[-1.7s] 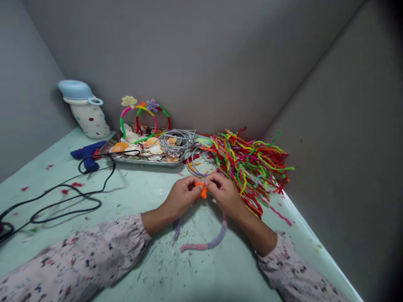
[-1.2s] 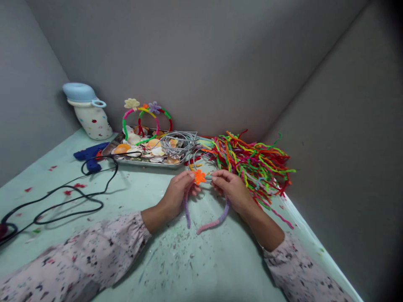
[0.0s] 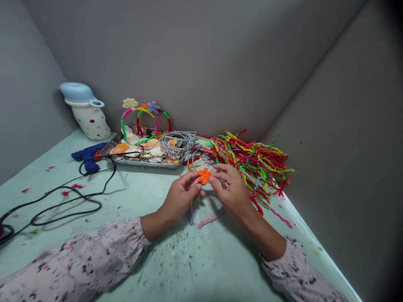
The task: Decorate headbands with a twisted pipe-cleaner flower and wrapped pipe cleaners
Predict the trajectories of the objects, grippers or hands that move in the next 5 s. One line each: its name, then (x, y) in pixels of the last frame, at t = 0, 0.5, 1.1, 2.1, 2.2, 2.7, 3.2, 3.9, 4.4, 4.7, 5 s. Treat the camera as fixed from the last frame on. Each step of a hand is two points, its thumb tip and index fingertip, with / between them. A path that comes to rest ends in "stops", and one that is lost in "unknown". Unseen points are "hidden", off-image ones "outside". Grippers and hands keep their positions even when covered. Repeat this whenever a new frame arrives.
pastel headband with orange flower: (205, 178) (204, 177) (198, 174) (204, 178) (204, 178) (203, 179) (201, 177) (201, 179) (201, 185) (202, 182) (206, 178)
left hand: (205, 184)/(205, 176) (202, 182)/(202, 175) (195, 176)/(192, 171) (203, 177)/(203, 176) (203, 177)/(203, 177) (201, 176)/(198, 179) (205, 180)/(199, 176) (201, 176)/(200, 176) (199, 175)/(198, 180) (194, 170)/(199, 174) (200, 181)/(200, 179)
right hand: (212, 179)/(208, 178) (214, 178)/(210, 178) (207, 188)/(202, 187) (203, 184)/(202, 188) (202, 185)/(202, 189) (201, 183)/(201, 191) (213, 176)/(210, 175) (210, 178)/(207, 176) (209, 181)/(205, 181) (211, 177)/(208, 179) (213, 175)/(210, 175)

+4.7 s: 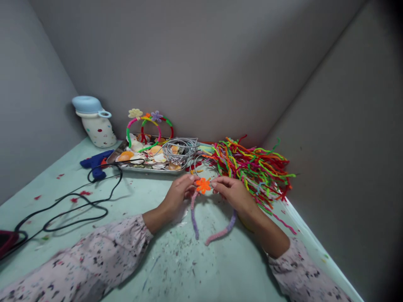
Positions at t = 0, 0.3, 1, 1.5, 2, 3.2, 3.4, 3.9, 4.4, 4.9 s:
left hand: (196, 177)/(201, 180) (202, 187)/(203, 185) (200, 188)/(199, 184) (202, 188)/(201, 185) (203, 189)/(202, 186) (200, 186)/(201, 181) (199, 186)/(199, 181) (201, 187)/(203, 184) (200, 187)/(202, 184) (197, 183)/(201, 183)
right hand: (213, 184)/(210, 185) (215, 181)/(212, 181) (212, 190)/(211, 183) (207, 196)/(204, 184) (205, 197)/(203, 186) (214, 190)/(213, 179) (216, 185)/(214, 177) (215, 185)/(212, 181) (214, 186)/(211, 183) (208, 192)/(204, 188)

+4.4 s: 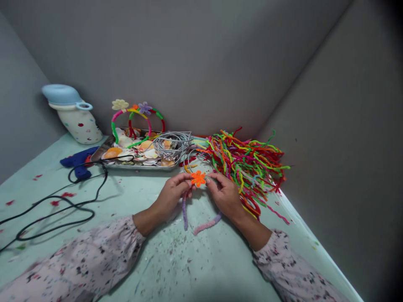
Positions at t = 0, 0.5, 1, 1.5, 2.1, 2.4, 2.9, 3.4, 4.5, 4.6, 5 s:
pastel headband with orange flower: (200, 181) (194, 189) (196, 187) (199, 190) (201, 195) (202, 192) (200, 186) (197, 190) (201, 172) (199, 168) (196, 160)
left hand: (194, 183)/(196, 180) (191, 179)/(194, 178) (196, 188)/(195, 181) (201, 192)/(201, 185) (204, 196)/(205, 190) (200, 193)/(203, 185) (194, 179)/(198, 183) (199, 183)/(197, 187) (197, 183)/(199, 182) (196, 181)/(196, 178) (190, 174)/(192, 170)
right hand: (209, 181)/(206, 178) (202, 187)/(198, 184) (204, 185)/(200, 182) (203, 186)/(202, 183) (207, 189)/(206, 187) (207, 187)/(203, 181) (209, 181)/(208, 183) (207, 183)/(203, 183) (221, 168)/(218, 175) (221, 169)/(216, 172) (225, 169)/(224, 173)

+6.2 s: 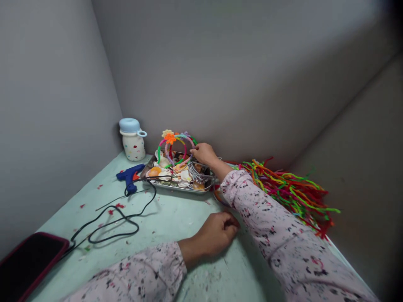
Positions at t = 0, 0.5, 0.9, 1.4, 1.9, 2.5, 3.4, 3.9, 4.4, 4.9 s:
left hand: (234, 229)/(241, 231) (237, 225)/(239, 227) (237, 216)/(236, 214) (236, 214)/(235, 213) (237, 218)/(236, 218) (237, 223)/(237, 224) stops
right hand: (192, 151)/(193, 153) (240, 182)/(235, 183) (239, 208)/(233, 208) (253, 201)/(248, 199) (240, 204)/(236, 201) (222, 161)/(222, 164) (253, 187)/(247, 176) (245, 202)/(243, 203) (240, 203)/(237, 204) (222, 157)/(219, 157)

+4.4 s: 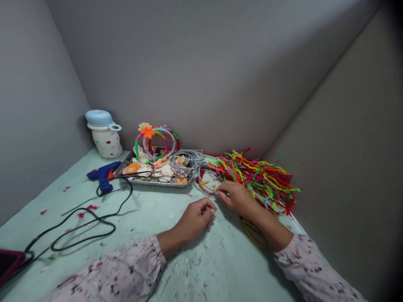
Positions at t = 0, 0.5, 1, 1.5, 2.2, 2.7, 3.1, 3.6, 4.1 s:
single bare gray headband: hidden hidden (192, 157) (193, 158) (188, 159) (215, 143) (218, 179) (219, 201) (221, 198)
left hand: (214, 211)/(215, 212) (214, 211)/(215, 212) (214, 211)/(216, 213) (214, 211)/(215, 214) (213, 212)/(215, 213) (213, 212)/(215, 213) (207, 196)/(212, 203) (204, 193)/(209, 199) (206, 196)/(209, 201)
right hand: (218, 192)/(215, 194) (201, 150)/(199, 150) (203, 147)/(200, 146) (205, 150)/(203, 149) (196, 157)/(196, 158) (214, 151)/(215, 154) (235, 197)/(234, 194) (239, 214)/(239, 216) (239, 200)/(238, 192)

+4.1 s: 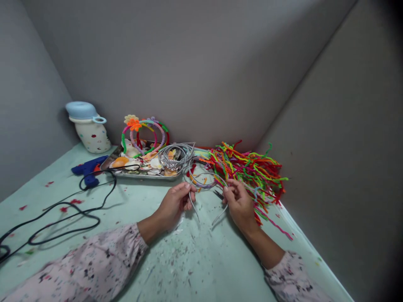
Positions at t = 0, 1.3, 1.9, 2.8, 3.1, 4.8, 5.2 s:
single bare gray headband: (208, 188) (210, 188) (210, 177) (204, 179) (205, 181) (219, 214) (219, 214)
bundle of colorful pipe cleaners: (247, 174) (247, 174) (247, 174) (247, 174) (247, 174) (252, 162) (274, 143)
left hand: (192, 185)/(196, 191) (193, 186)/(198, 186) (198, 190)/(200, 188) (201, 193)/(202, 192) (200, 194)/(202, 194) (223, 184)/(225, 175) (231, 174)/(230, 162)
right hand: (226, 189)/(226, 182) (231, 186)/(226, 182) (231, 183)/(225, 178) (245, 214)/(239, 208) (242, 211)/(237, 206) (236, 165)/(237, 168) (259, 145)/(257, 149)

